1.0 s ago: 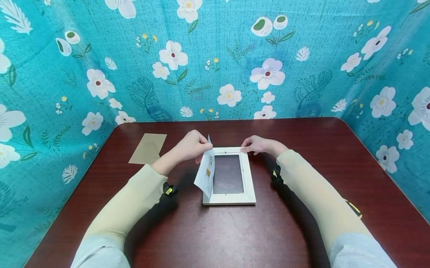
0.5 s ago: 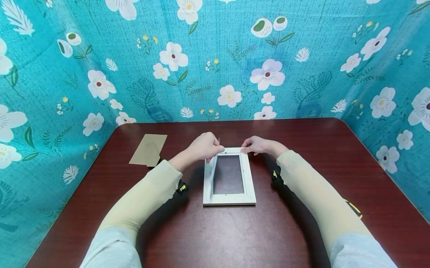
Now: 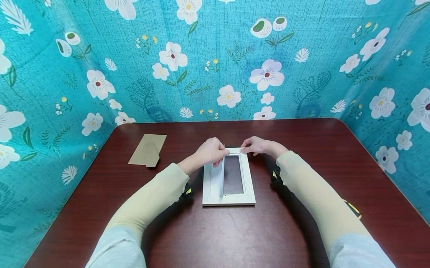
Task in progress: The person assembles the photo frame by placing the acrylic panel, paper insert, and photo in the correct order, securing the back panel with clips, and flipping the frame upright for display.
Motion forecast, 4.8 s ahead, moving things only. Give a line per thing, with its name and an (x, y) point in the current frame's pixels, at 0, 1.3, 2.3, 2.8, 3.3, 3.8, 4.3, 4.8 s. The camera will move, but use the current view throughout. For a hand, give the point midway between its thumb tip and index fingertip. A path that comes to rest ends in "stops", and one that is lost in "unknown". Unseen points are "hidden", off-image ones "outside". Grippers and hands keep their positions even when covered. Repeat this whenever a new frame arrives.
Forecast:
photo with white back: (218, 175) (225, 177) stops
left hand: (227, 158) (240, 165) (239, 163) (203, 152) (152, 141) (144, 139) (150, 149) (153, 151)

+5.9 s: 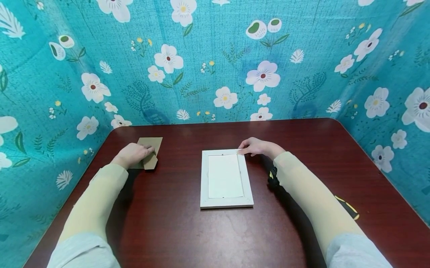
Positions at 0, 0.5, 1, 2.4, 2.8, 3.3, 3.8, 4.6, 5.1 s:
brown back panel with stand: (145, 153) (145, 154) (147, 152) (172, 148) (184, 150) (198, 154) (212, 162) (225, 173) (226, 175)
left hand: (150, 153) (147, 152) (148, 150) (176, 143) (187, 147) (200, 152) (216, 159) (229, 167) (231, 168)

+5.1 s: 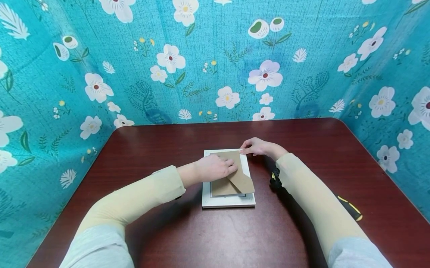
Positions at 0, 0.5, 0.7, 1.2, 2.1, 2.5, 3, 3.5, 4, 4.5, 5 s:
left hand: (232, 168) (232, 169) (232, 169) (232, 169) (232, 171) (232, 171) (232, 172) (226, 166) (215, 148) (217, 154) (218, 157)

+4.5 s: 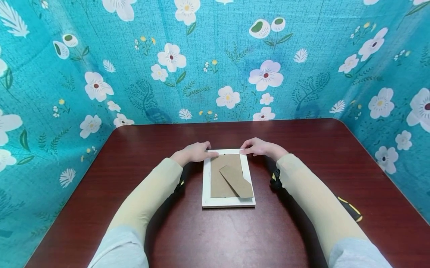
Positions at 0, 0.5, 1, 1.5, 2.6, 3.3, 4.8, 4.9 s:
black and yellow screwdriver: (349, 209) (349, 209) (349, 209) (349, 209) (349, 209) (328, 194) (296, 171) (292, 172)
right hand: (244, 153) (244, 152) (251, 150) (285, 160) (326, 193) (336, 202) (300, 174) (296, 174)

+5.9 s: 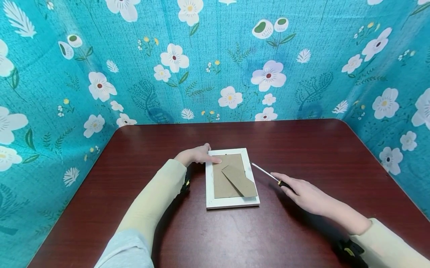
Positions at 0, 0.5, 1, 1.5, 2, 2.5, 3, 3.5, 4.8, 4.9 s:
black and yellow screwdriver: (285, 185) (284, 192) (281, 194) (278, 193) (278, 193) (278, 193) (277, 194) (276, 187) (269, 164) (268, 163)
right hand: (280, 181) (279, 186) (275, 189) (272, 189) (273, 189) (272, 189) (271, 190) (273, 186) (265, 163) (263, 162)

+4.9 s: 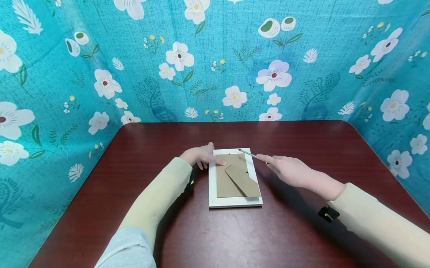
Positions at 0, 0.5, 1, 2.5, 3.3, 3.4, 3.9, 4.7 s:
black and yellow screwdriver: (271, 164) (265, 159) (261, 157) (260, 164) (260, 167) (260, 168) (261, 171) (263, 168)
right hand: (267, 162) (259, 158) (256, 156) (254, 162) (255, 165) (255, 166) (255, 167) (258, 165)

